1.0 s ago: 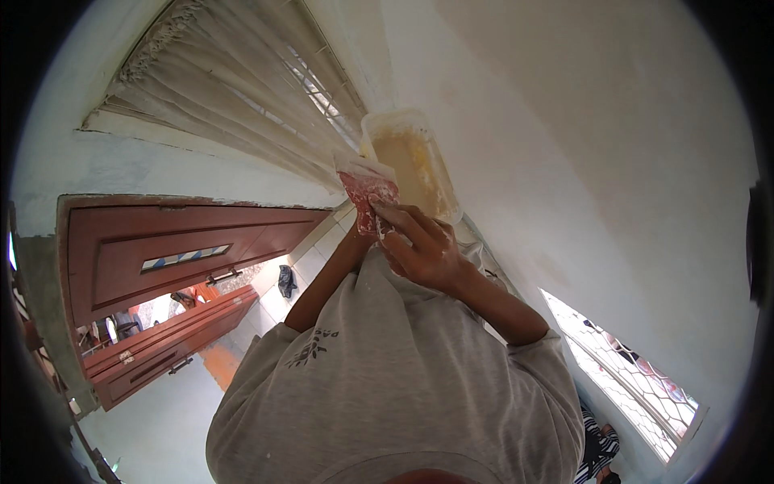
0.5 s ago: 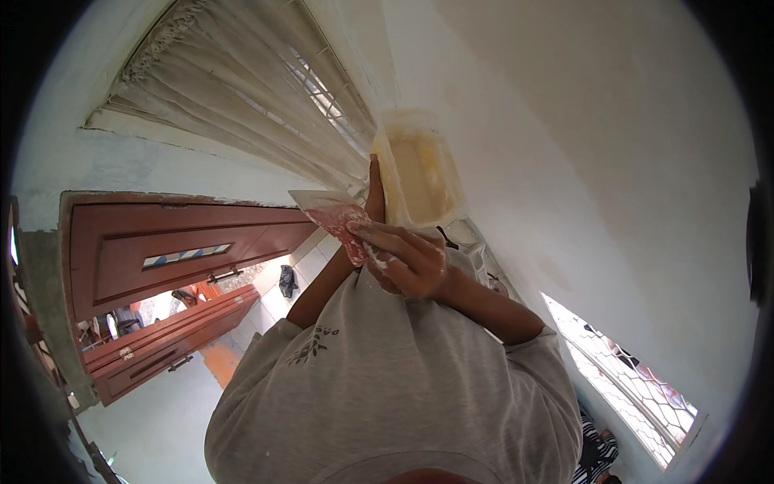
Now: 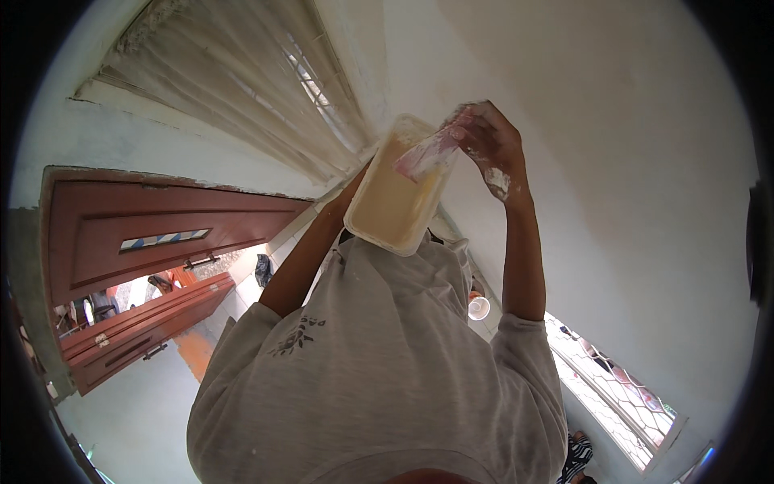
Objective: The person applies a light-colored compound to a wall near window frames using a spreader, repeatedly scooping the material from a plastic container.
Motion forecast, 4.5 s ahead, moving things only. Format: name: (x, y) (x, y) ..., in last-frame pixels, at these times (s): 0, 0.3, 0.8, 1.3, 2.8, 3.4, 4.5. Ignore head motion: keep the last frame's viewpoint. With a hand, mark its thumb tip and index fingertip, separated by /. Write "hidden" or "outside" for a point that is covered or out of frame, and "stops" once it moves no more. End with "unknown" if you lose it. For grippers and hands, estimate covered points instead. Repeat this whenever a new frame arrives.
translucent plastic container of compound: (399, 186) (402, 196) (417, 201) (419, 198) (375, 195) (381, 197) (385, 196)
red plastic spreader: (429, 152) (414, 150) (399, 153) (404, 120) (374, 187) (380, 190) (389, 192)
left hand: (387, 143)/(419, 146) (395, 148)/(417, 153) (404, 172)/(418, 177) (400, 159)/(414, 162) (340, 172)/(376, 167) stops
right hand: (452, 131)/(455, 117) (415, 134)/(409, 112) (397, 127)/(390, 112) (421, 92)/(416, 85) (392, 171)/(395, 162) (402, 170)/(400, 162) (412, 172)/(410, 167)

